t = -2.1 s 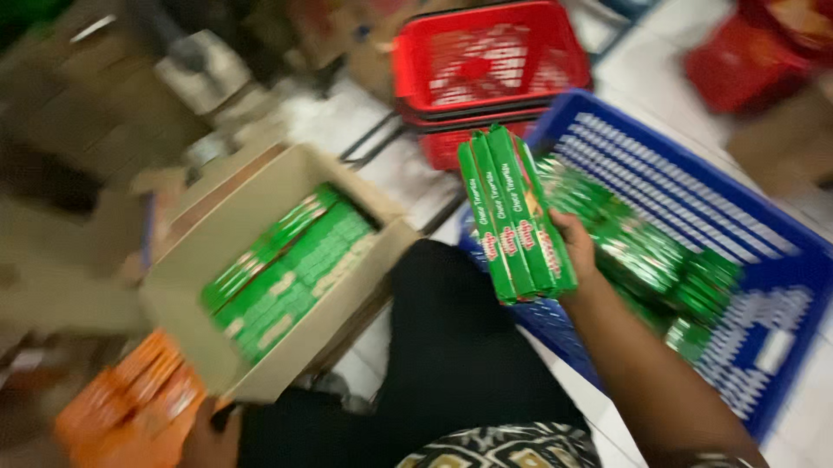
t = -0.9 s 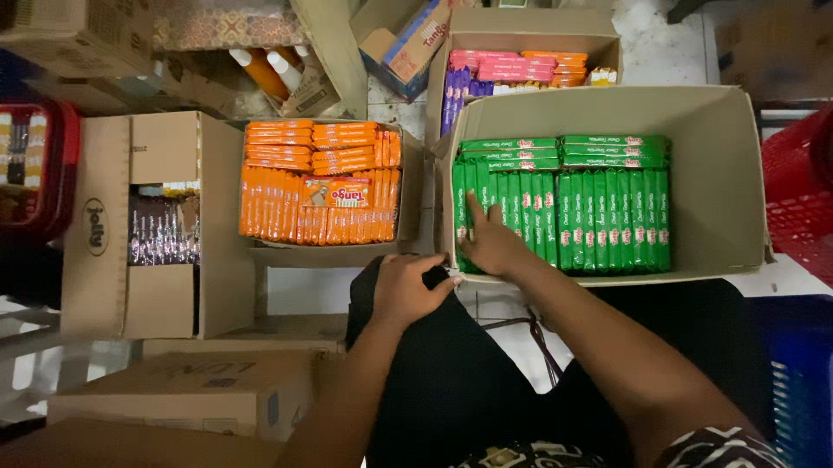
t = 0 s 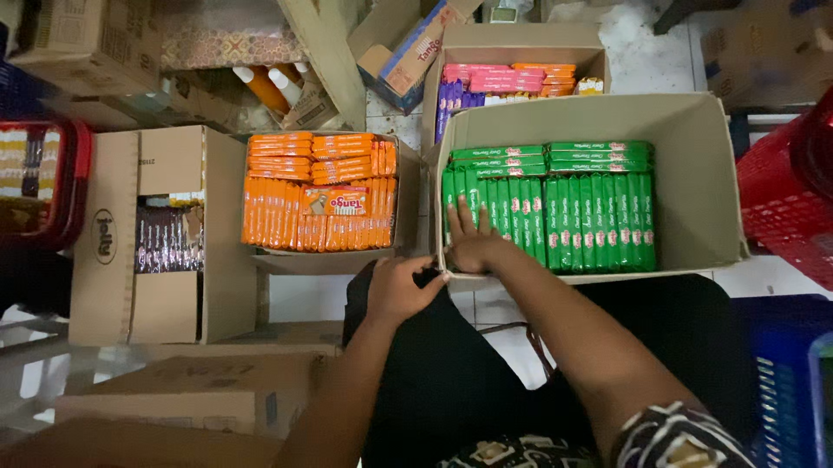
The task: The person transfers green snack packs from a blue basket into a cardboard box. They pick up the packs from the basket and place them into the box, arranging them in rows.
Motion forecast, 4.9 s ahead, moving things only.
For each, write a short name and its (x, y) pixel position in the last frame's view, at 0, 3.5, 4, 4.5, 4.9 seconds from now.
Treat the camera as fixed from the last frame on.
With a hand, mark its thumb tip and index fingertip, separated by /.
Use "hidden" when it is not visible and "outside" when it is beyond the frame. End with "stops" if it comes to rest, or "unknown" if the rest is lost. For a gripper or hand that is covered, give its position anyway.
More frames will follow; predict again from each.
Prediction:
bunch of green snack packs: (461, 216) (230, 318) stops
bunch of green snack packs: hidden (537, 207) (396, 220) (298, 245) (299, 266)
right hand: (444, 247)/(451, 209) (598, 196)/(568, 192) (369, 238)/(363, 195) (219, 278)/(217, 229) (230, 300)/(219, 260)

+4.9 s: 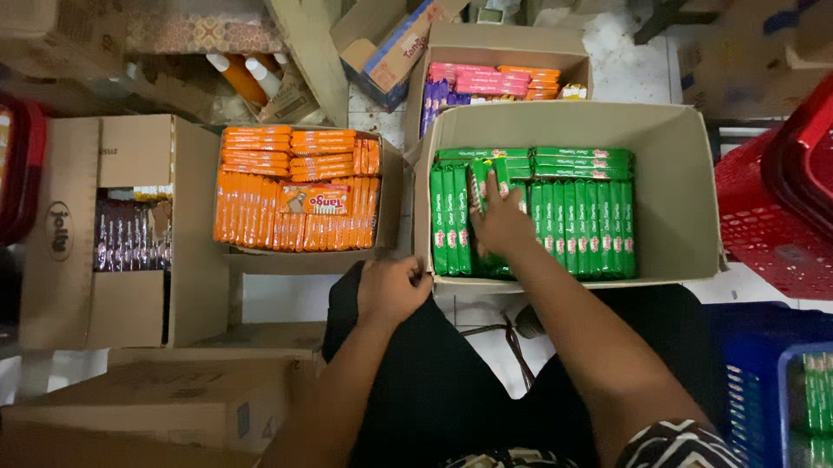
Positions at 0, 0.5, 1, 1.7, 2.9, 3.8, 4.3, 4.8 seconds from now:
bunch of green snack packs: (491, 214) (486, 222) (474, 225) (473, 213) stops
left hand: (427, 275)/(417, 281) (423, 278)/(413, 284) (425, 279)/(410, 289) (422, 274)/(419, 279) outside outside outside (560, 331)/(551, 296)
right hand: (475, 213)/(491, 174) (455, 224)/(471, 187) (445, 246)/(458, 200) (651, 324)/(637, 309) outside outside outside outside

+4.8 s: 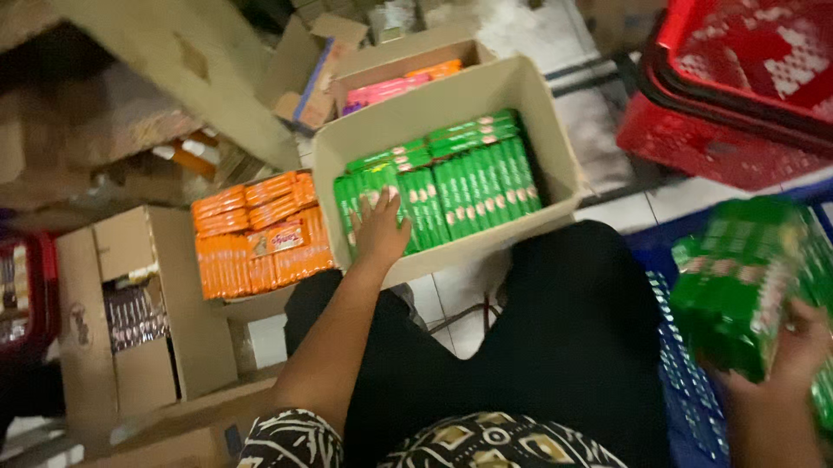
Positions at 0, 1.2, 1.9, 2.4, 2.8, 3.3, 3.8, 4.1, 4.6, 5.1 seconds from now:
bunch of green snack packs: (738, 286) (564, 206) (542, 196) (420, 201) stops
left hand: (407, 220)/(399, 196) (517, 212)/(532, 186) (521, 219)/(550, 203) (455, 212)/(461, 214) (450, 240)/(464, 227) (688, 381)/(727, 377) (715, 419)/(750, 424) (718, 417)/(750, 422) (712, 410)/(744, 415) (714, 410)/(748, 415)
right hand: (789, 294)/(750, 273) (554, 221)/(579, 190) (572, 236)/(568, 205) (555, 248)/(548, 236) (552, 312)/(542, 286) (812, 437)/(806, 420) outside outside outside outside

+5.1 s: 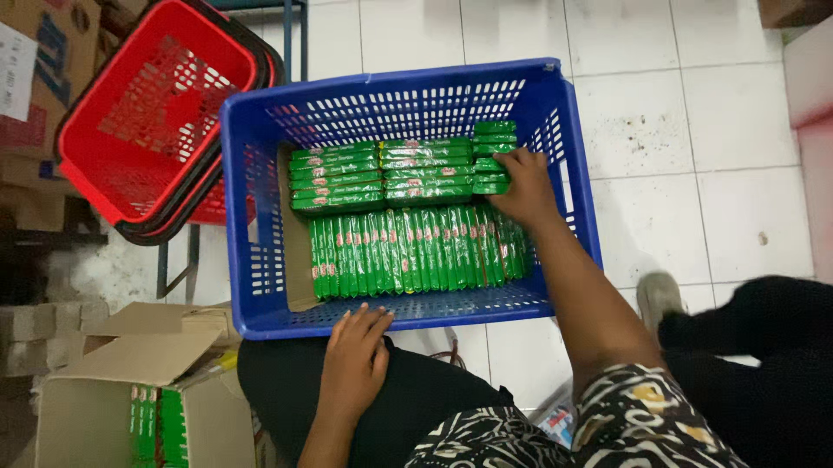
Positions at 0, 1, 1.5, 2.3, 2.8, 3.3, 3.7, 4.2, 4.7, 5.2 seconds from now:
bunch of green snack packs: (496, 175) (198, 441) outside (132, 455) (188, 451) (186, 451) (178, 448) stops
bunch of green snack packs: (337, 195) (337, 195) (337, 195) (337, 195) (337, 195) (337, 195) (337, 195) (337, 195) (337, 195) (333, 172)
left hand: (379, 344)/(391, 314) outside outside outside outside outside outside (245, 415)/(242, 389) (306, 311)/(295, 272) (297, 306)/(296, 272)
right hand: (487, 196)/(493, 157) (147, 410)/(153, 368) outside/(123, 452) outside/(62, 458) outside/(171, 466) outside outside (256, 381)/(245, 385) (327, 198)/(317, 182) (350, 199)/(344, 155)

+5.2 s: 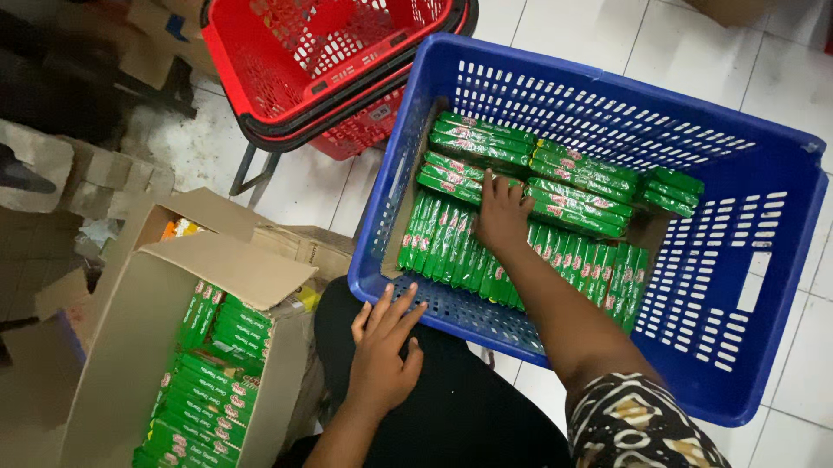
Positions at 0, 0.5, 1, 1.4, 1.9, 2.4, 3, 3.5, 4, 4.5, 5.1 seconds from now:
bunch of green snack packs: (469, 182) (460, 203) (460, 222) (460, 256) (263, 345) (166, 350) (250, 342) (241, 354) (238, 345) stops
left hand: (415, 342)/(427, 304) (411, 342)/(427, 306) (404, 355)/(424, 321) (331, 376)/(338, 362) (214, 428)/(216, 416) (214, 450)/(218, 426) (213, 459)/(216, 428) (231, 450)/(230, 419) (226, 446)/(230, 426) (261, 436)/(266, 419) (511, 365)/(521, 325)
right hand: (474, 217)/(491, 171) (457, 231)/(489, 201) (451, 233)/(476, 193) (462, 271)/(455, 227) (247, 381)/(242, 334) (145, 402)/(127, 350) (266, 372)/(230, 350) (264, 386)/(250, 371) (232, 439)/(238, 418) (366, 421)/(346, 399) (562, 267)/(560, 250)

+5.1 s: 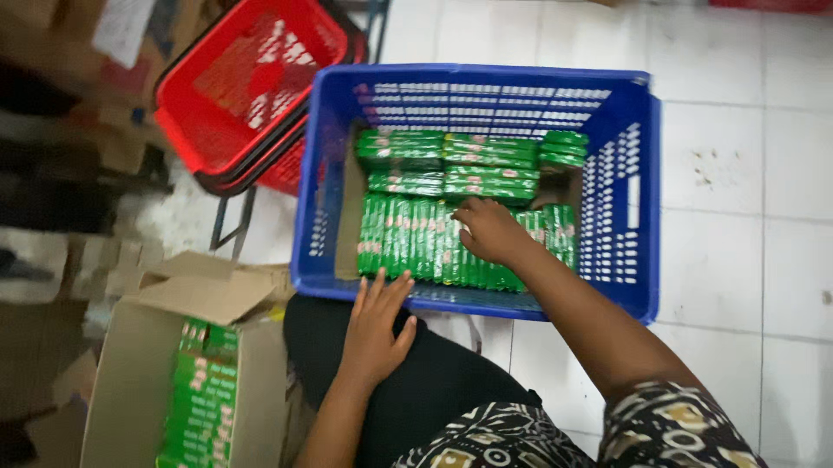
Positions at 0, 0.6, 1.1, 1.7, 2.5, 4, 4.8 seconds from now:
bunch of green snack packs: (491, 185) (491, 187) (486, 197) (442, 221) (179, 411) (217, 356) (195, 374)
left hand: (412, 319)/(413, 283) (421, 310)/(425, 284) (415, 314)/(423, 288) (290, 374)/(279, 349) (226, 427)/(213, 416) (223, 434)/(210, 424) (239, 415)/(218, 410)
right hand: (461, 234)/(458, 221) (495, 222)/(500, 173) (499, 218)/(494, 184) (453, 232)/(462, 203) (156, 445)/(127, 392) (243, 371)/(216, 349) (249, 407)/(217, 397)

